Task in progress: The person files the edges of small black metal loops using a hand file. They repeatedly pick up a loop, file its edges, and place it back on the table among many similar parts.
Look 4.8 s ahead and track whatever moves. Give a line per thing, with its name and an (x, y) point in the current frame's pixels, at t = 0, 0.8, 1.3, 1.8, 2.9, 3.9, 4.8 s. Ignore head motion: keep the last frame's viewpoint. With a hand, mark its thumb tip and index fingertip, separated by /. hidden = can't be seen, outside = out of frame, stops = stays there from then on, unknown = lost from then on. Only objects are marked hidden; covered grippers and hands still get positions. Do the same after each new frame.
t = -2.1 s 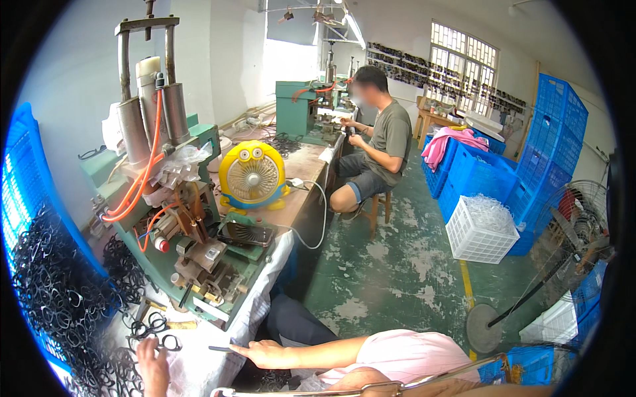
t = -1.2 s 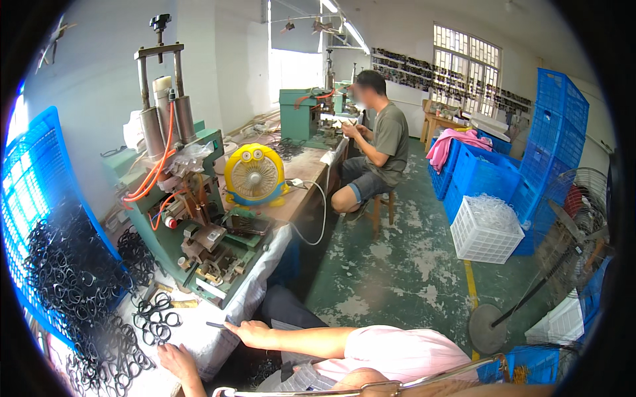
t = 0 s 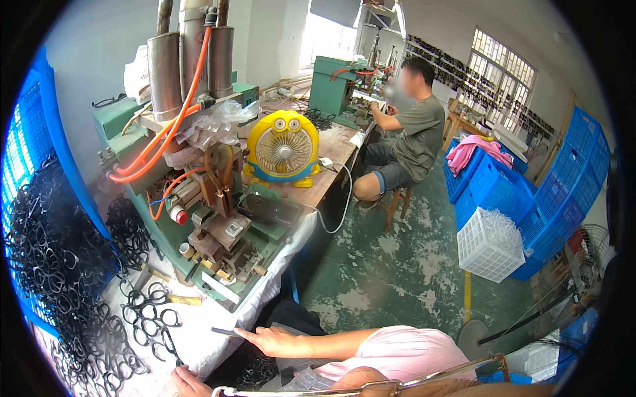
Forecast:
flat hand file: (231, 332) (237, 347) (221, 362) (225, 363) (232, 363) (232, 364) (248, 359)
black eyeglass frame: (174, 352) (219, 355) stops
left hand: (188, 372)/(180, 366) (226, 374)/(232, 372) (227, 370)/(230, 372) stops
right hand: (257, 342)/(236, 327) (260, 350)/(235, 340) (257, 361)/(227, 358) (257, 362)/(229, 358) (258, 363)/(228, 359) (258, 362)/(229, 359) (257, 356)/(249, 368)

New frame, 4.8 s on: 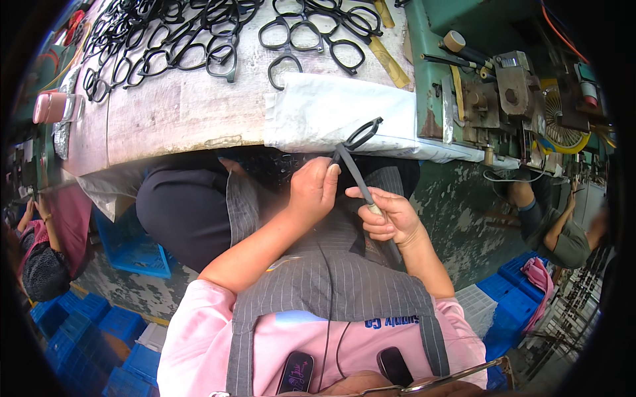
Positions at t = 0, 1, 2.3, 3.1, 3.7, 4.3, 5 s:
flat hand file: (360, 184) (352, 169) (349, 170) (337, 151) (396, 147) (391, 162) (341, 157)
black eyeglass frame: (348, 146) (349, 148) (347, 147) (345, 145) (351, 149) (333, 139) (343, 147)
left hand: (336, 167)/(333, 169) (338, 168)/(333, 165) (336, 167)/(331, 167) (332, 166)/(328, 167) (320, 156)/(309, 150) (328, 162)/(331, 171) (335, 166)/(332, 170)
right hand: (374, 194)/(347, 190) (371, 204)/(363, 169) (377, 203)/(358, 171) (370, 195)/(352, 161) (380, 169)/(386, 165) (385, 184)/(391, 157) (372, 192)/(355, 162)

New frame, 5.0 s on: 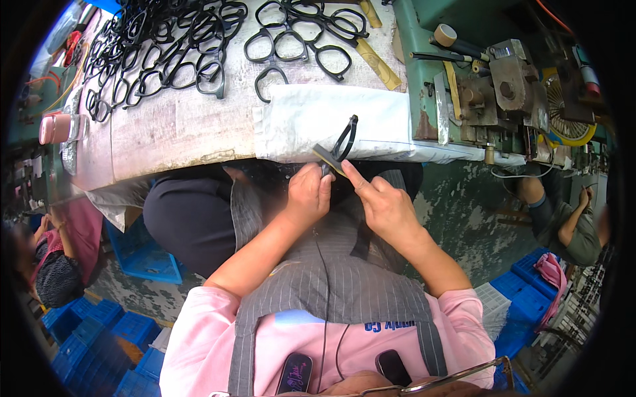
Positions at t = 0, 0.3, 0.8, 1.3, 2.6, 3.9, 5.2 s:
flat hand file: (336, 165) (333, 162) (341, 181) (335, 166) (338, 170) (348, 184) (335, 165)
left hand: (330, 174)/(328, 178) (329, 174)/(327, 179) (327, 173)/(323, 176) (327, 174)/(325, 178) (327, 173)/(326, 175) (327, 174)/(325, 174) (317, 170)/(317, 166)

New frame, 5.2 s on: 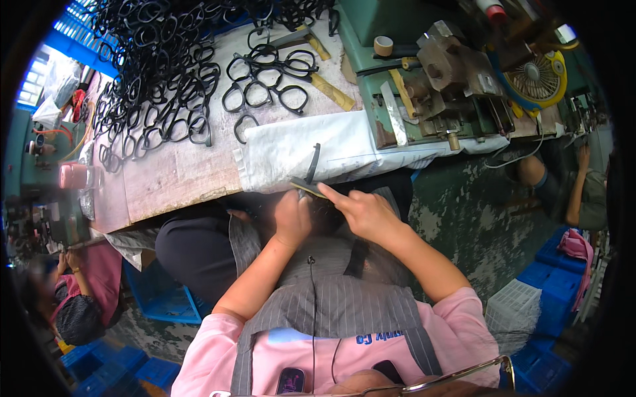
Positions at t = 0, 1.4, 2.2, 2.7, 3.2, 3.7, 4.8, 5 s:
flat hand file: (314, 190) (297, 187) (357, 191) (531, 285) (355, 179) (352, 176) stops
black eyeglass frame: (310, 174) (282, 174) (304, 199) hidden hidden hidden hidden hidden
black eyeglass frame: (240, 112) (240, 112) (240, 112) (240, 112) (240, 112) (240, 112) (196, 123) (195, 124)
left hand: (302, 198)/(302, 195) (284, 195)/(284, 195) (307, 209)/(298, 209) (292, 196)/(283, 190) (231, 114)/(224, 114) (218, 119)/(220, 112) (181, 103)/(176, 113) (186, 111)/(188, 116)
right hand: (346, 209)/(324, 188) (322, 206)/(304, 183) (369, 227)/(367, 184) (510, 271)/(519, 248) (360, 198)/(366, 186) (358, 193)/(368, 197) (357, 191)/(366, 194) (356, 190)/(365, 193)

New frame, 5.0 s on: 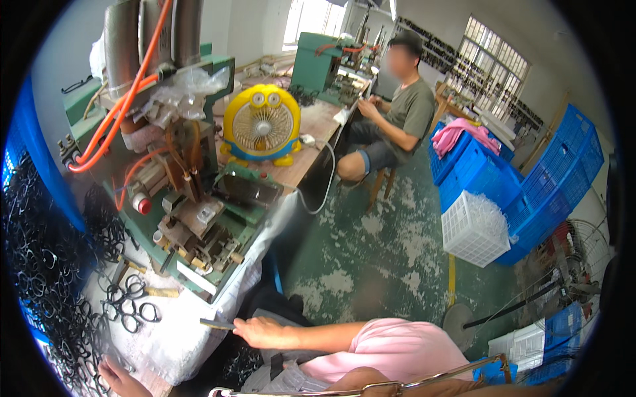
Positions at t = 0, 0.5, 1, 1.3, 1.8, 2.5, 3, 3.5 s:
flat hand file: (223, 326) (224, 325) (230, 325) (227, 332) (217, 359) (208, 359) stops
black eyeglass frame: (115, 359) (176, 350) (190, 354) (200, 352) (205, 351) (205, 351) (190, 350) (192, 352)
left hand: (105, 353)/(109, 356) (174, 366)/(181, 367) (202, 371)/(209, 369) (210, 370)/(215, 367) (212, 367)/(216, 367) (220, 368)/(218, 365) (203, 366)/(207, 363) (206, 368)/(208, 365)
right hand: (235, 331)/(243, 327) (236, 331)/(243, 326) (242, 331)/(247, 325) (249, 338)/(225, 326) (244, 356)/(217, 354) (233, 361)/(209, 353) (233, 358)/(226, 356) (230, 363)/(216, 357)

